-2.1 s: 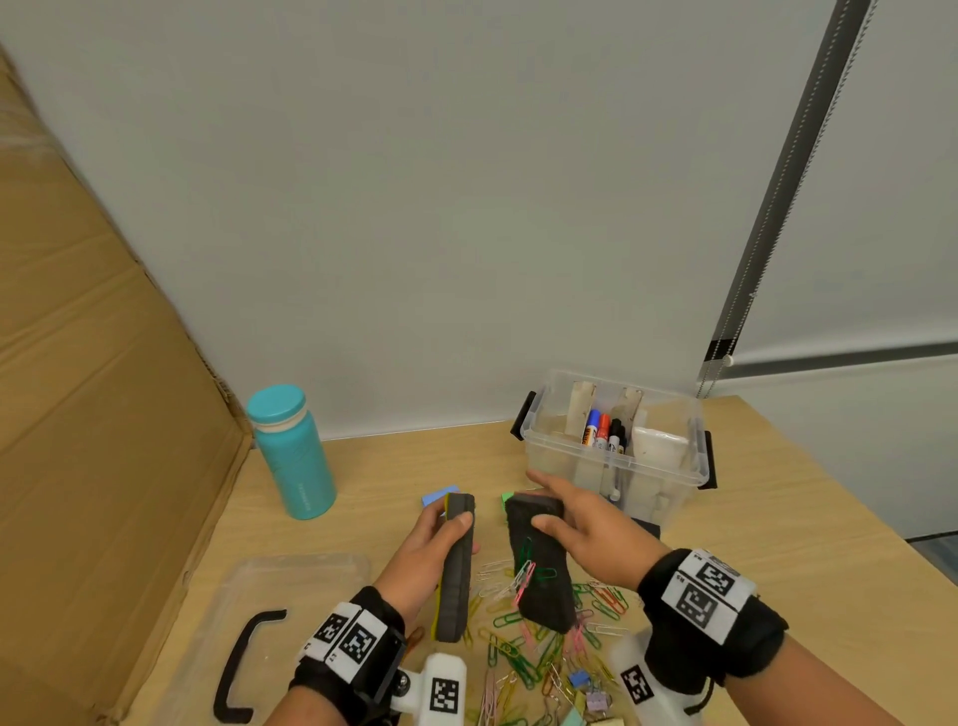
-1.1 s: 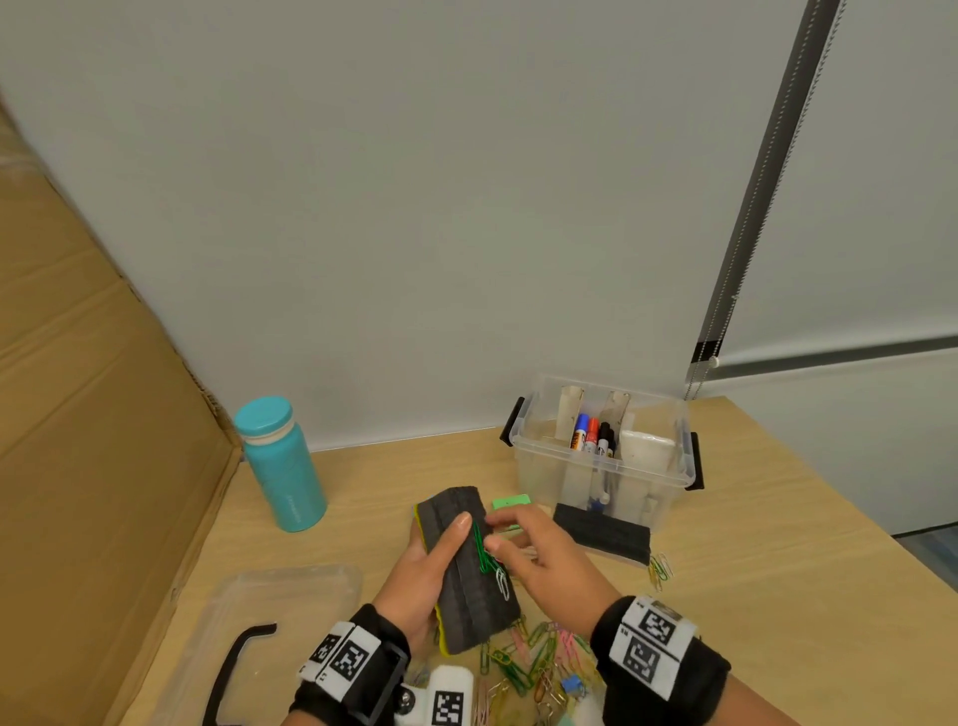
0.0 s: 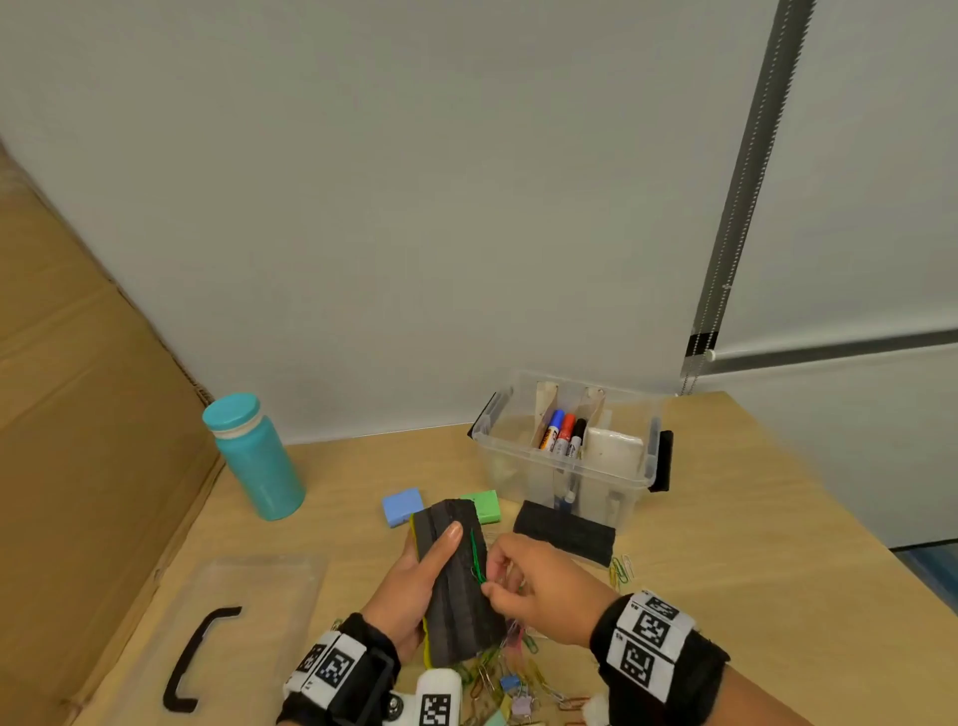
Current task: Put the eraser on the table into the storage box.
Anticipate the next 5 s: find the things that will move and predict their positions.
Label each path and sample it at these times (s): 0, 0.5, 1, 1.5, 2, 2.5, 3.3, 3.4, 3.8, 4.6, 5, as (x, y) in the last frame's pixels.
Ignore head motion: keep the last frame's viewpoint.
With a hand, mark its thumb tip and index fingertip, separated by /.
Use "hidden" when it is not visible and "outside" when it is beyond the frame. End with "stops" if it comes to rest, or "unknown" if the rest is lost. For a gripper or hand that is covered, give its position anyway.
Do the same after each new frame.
yellow-backed eraser: (425, 587) (435, 597) (452, 587) (423, 587) (368, 595) (331, 592) (324, 581) (324, 579) (322, 584) (355, 567) (355, 576)
blue-backed eraser: (460, 582) (470, 588) (483, 577) (451, 573) (397, 585) (356, 582) (347, 568) (349, 568) (347, 574) (385, 543) (460, 453)
eraser with purple and orange label: (564, 533) (564, 533) (564, 533) (564, 533) (546, 526) (522, 536) (497, 411) (499, 415) (505, 434) (455, 468) (455, 468)
clear plastic storage box: (570, 449) (570, 449) (570, 449) (570, 449) (570, 449) (570, 449) (570, 449) (570, 449) (554, 467) (559, 458) (559, 458)
bunch of colored paper clips: (479, 563) (526, 609) hidden hidden hidden hidden hidden hidden hidden hidden hidden
left hand: (463, 531)/(465, 520) (464, 539)/(465, 531) (484, 530)/(460, 503) (450, 524)/(442, 511) (399, 531)/(392, 520) (359, 529)/(354, 522) (349, 518)/(346, 511) (352, 519)/(347, 512) (350, 519)/(343, 511) (379, 502)/(378, 477) (378, 509)/(360, 487)
right hand: (479, 588)/(486, 582) (540, 606)/(529, 601) (483, 557)/(491, 551) (535, 611)/(524, 613) (569, 544)/(571, 507) (536, 554)/(548, 519) (521, 400)/(519, 384) (517, 399)/(517, 392) (524, 419)/(524, 411) (422, 563)/(427, 523) (484, 452)/(491, 434)

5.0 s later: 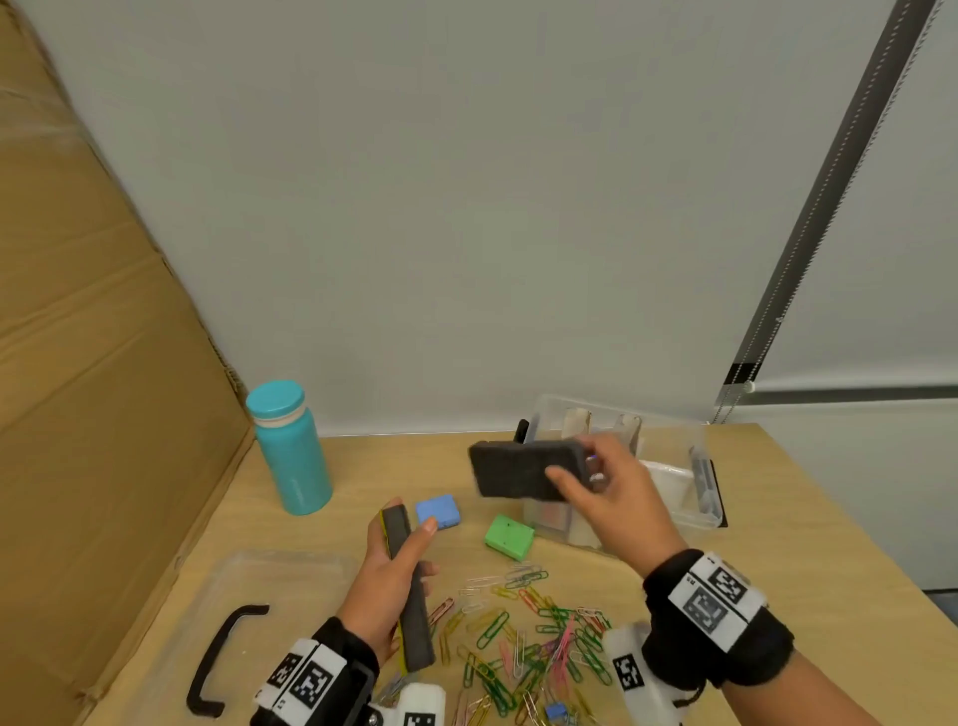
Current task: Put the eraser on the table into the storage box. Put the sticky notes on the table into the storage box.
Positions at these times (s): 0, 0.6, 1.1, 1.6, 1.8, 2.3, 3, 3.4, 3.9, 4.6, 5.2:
yellow-backed eraser: (407, 587) (407, 593) (416, 598) (449, 544) (499, 523) (588, 426) (547, 461) (544, 464) (556, 481) stops
blue-backed eraser: (528, 469) (550, 421) (545, 453) (568, 466) (568, 466) (568, 466) (568, 466) hidden hidden hidden hidden
green sticky note block: (509, 536) (509, 536) (509, 536) (509, 536) (509, 536) (509, 536) (509, 536) (509, 536) (504, 543) (495, 553) (560, 454)
blue sticky note block: (437, 512) (437, 512) (437, 512) (437, 512) (437, 512) (437, 512) (437, 512) (437, 512) (447, 513) (449, 553) (444, 533)
left hand: (434, 518)/(411, 493) (402, 531)/(385, 497) (413, 535)/(401, 508) (440, 497)/(427, 481) (499, 471)/(489, 460) (528, 455)/(525, 429) (534, 468)/(526, 436) (535, 469)/(527, 437) (436, 525)/(451, 493) (442, 581)/(442, 528) (449, 563)/(441, 503)
right hand: (553, 469)/(560, 451) (572, 434)/(546, 403) (564, 455)/(557, 457) (522, 511)/(510, 475) (534, 621)/(518, 525) (596, 451)/(598, 422) (558, 465)/(559, 462) (555, 476)/(560, 475) (493, 524)/(474, 509) (504, 579)/(494, 542) (558, 444)/(562, 426)

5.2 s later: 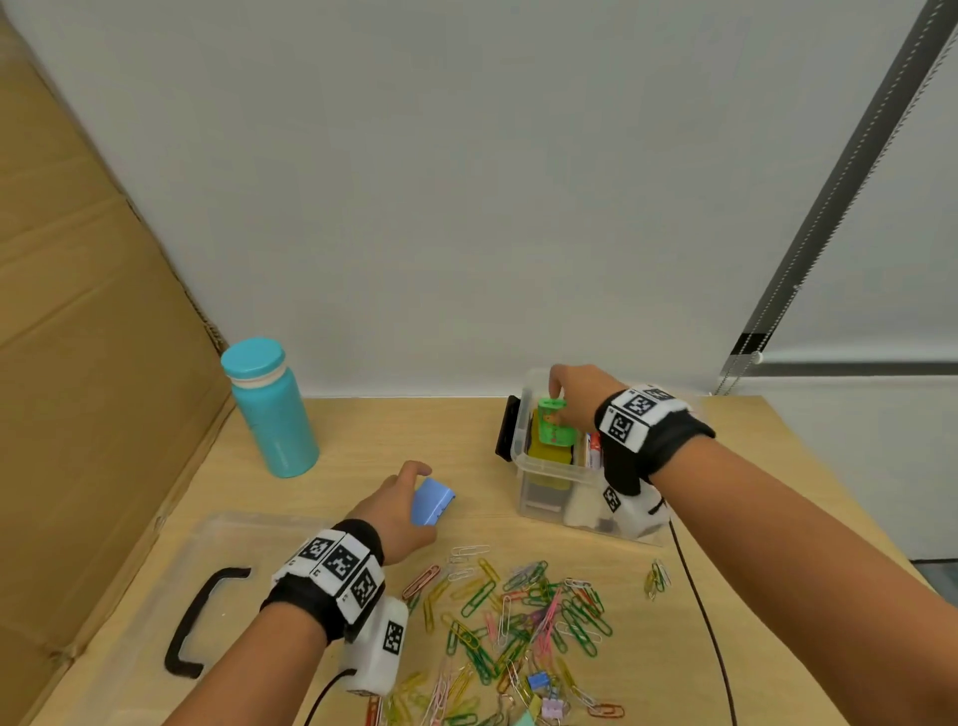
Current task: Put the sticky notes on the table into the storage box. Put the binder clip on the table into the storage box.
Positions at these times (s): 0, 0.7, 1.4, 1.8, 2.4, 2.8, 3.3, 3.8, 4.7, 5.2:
blue sticky note block: (431, 501) (450, 487) (568, 414) (547, 448) stops
periwinkle binder clip: hidden hidden hidden hidden outside outside outside outside (480, 720) (545, 613)
mint green binder clip: hidden hidden hidden hidden outside outside (522, 722) (475, 674) (494, 623) (503, 596)
small lilac binder clip: (552, 708) (552, 708) (552, 708) (552, 708) (552, 708) (552, 708) (558, 708) (561, 669) hidden hidden
pale yellow binder clip: outside outside outside outside outside outside outside outside outside (665, 553)
left hand: (436, 531)/(429, 470) (458, 514)/(447, 449) (542, 447)/(538, 409) (541, 451)/(535, 412) (540, 456)/(538, 418) (548, 580)/(550, 512) outside/(541, 694) (486, 683)/(482, 675) (493, 718)/(496, 686) (543, 618)/(536, 600)
right hand: (553, 413)/(559, 394) (559, 409)/(548, 398) (583, 418)/(560, 400) (555, 442)/(552, 438) (564, 445)/(556, 437) (576, 534)/(570, 517) (560, 719)/(548, 698) (567, 668)/(562, 677) outside/(565, 718) (650, 553)/(661, 573)

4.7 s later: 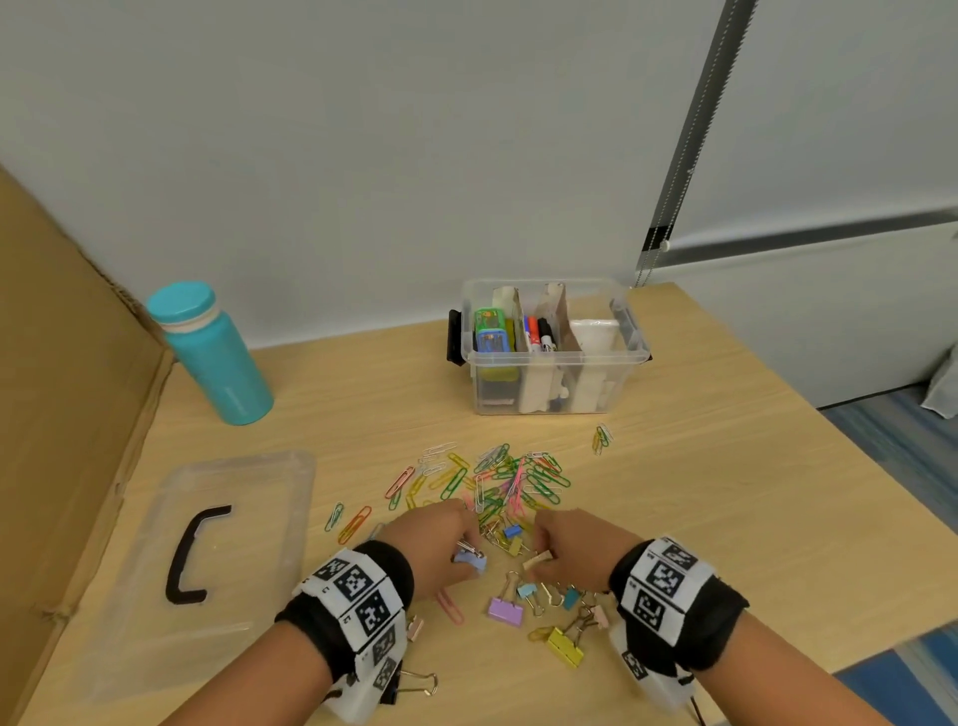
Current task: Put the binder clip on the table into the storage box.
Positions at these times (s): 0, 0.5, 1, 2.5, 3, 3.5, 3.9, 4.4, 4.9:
periwinkle binder clip: (470, 560) (510, 462) (538, 456) hidden hidden hidden hidden hidden hidden
mint green binder clip: (468, 485) (473, 463) (497, 464) hidden hidden hidden hidden hidden hidden
pale yellow binder clip: (537, 560) (602, 391) hidden hidden hidden hidden hidden hidden hidden
small black binder clip: (593, 579) (593, 579) (593, 579) (593, 579) (593, 581) (567, 543) (596, 525) hidden hidden
small light blue binder clip: (527, 591) (527, 591) (527, 591) (527, 591) (527, 591) (527, 591) (526, 593) (526, 594) (508, 546)
left hand: (480, 561)/(480, 540) (509, 473)/(501, 462) (534, 469)/(525, 462) (533, 472)/(534, 468) (516, 555)/(531, 540) (513, 538)/(524, 538) (536, 553)/(542, 559) (522, 590)/(536, 575) (518, 553)/(517, 532)
right hand: (527, 571)/(540, 550) (588, 395)/(598, 411) (591, 283)/(592, 267) (608, 386)/(596, 353) (604, 595)/(586, 569) (575, 534)/(577, 539) (605, 503)/(610, 498) (552, 581)/(534, 550) (569, 551)/(563, 538)

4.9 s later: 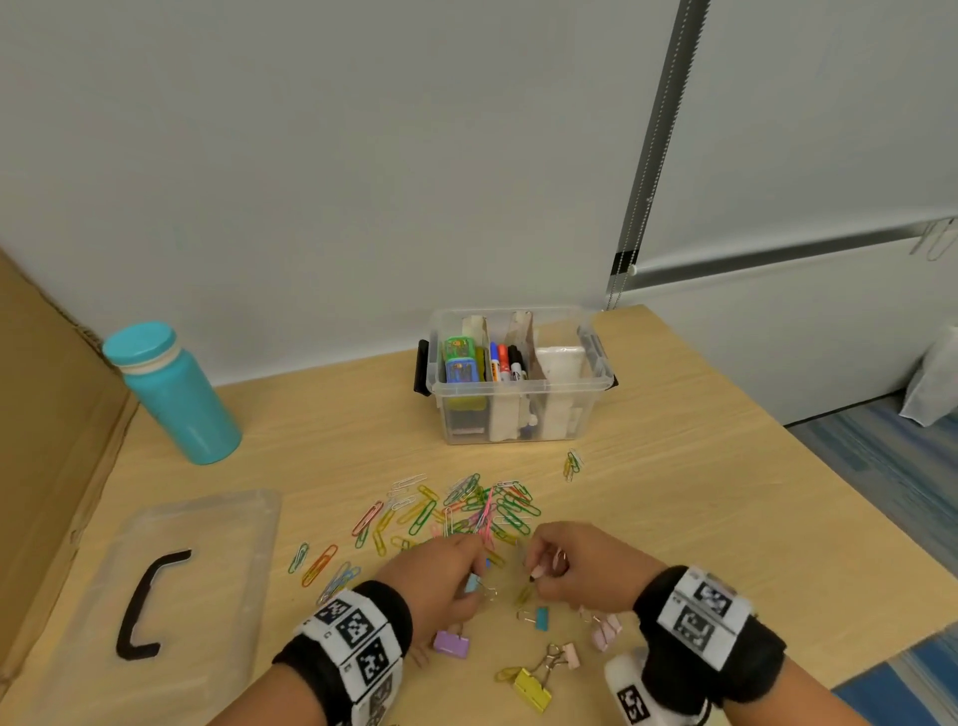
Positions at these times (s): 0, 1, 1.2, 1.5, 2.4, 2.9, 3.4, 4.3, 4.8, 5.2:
small light blue binder clip: (473, 582) (487, 477) (541, 382) hidden hidden hidden hidden hidden hidden hidden
purple binder clip: (451, 644) (451, 644) (451, 644) (451, 644) (451, 644) (455, 647) (395, 572) (370, 625) (373, 552) (413, 530)
small blue binder clip: (481, 564) (481, 564) (481, 564) (481, 564) (481, 564) (483, 571) (507, 551) hidden hidden hidden
small teal binder clip: (542, 617) (542, 617) (542, 617) (542, 617) (542, 617) (542, 617) (542, 617) (538, 609) (607, 419) hidden
left hand: (484, 589)/(484, 567) (500, 485)/(498, 469) (552, 388)/(548, 373) (567, 318)/(557, 306) (484, 513)/(482, 507) (457, 655)/(469, 626) (411, 582)/(407, 562) (395, 644)/(390, 629) (406, 556)/(398, 544) (448, 529)/(437, 523)
right hand: (535, 585)/(529, 572) (587, 358)/(585, 330) (589, 374)/(588, 346) (590, 374)/(587, 350) (565, 427)/(557, 390) (487, 563)/(474, 560) (495, 559)/(487, 539) (529, 620)/(534, 604) (601, 401)/(579, 403) (566, 315)/(560, 317)

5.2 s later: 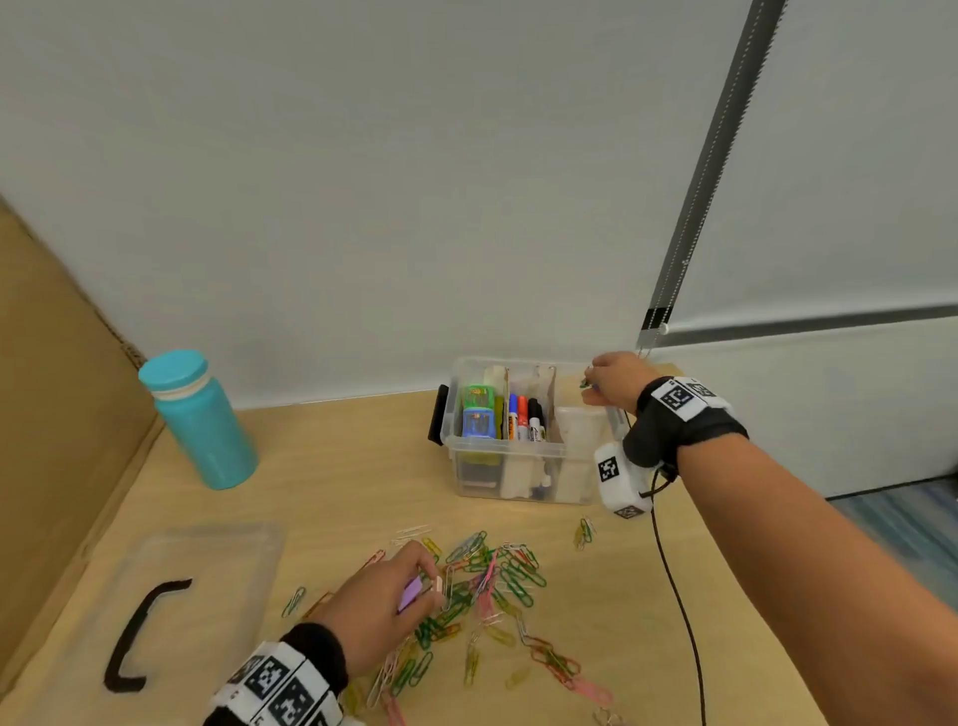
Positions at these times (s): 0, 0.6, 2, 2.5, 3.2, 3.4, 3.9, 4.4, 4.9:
large black binder clip: hidden hidden outside outside (391, 665) (403, 643) (431, 594) (422, 581) (477, 547)
pink binder clip: outside outside outside outside (615, 722) (619, 713) (607, 506) hidden hidden
left hand: (446, 596)/(435, 587) (594, 390)/(583, 377) outside outside outside outside/(573, 712) (464, 586)/(477, 576) (450, 571)/(463, 560) (509, 532)/(519, 521)
right hand: (590, 376)/(584, 376) (602, 439)/(604, 413) outside (513, 663)/(510, 622) outside/(620, 713) outside/(618, 703) (596, 516)/(601, 527) (559, 378)/(578, 383) (600, 437)/(608, 402)

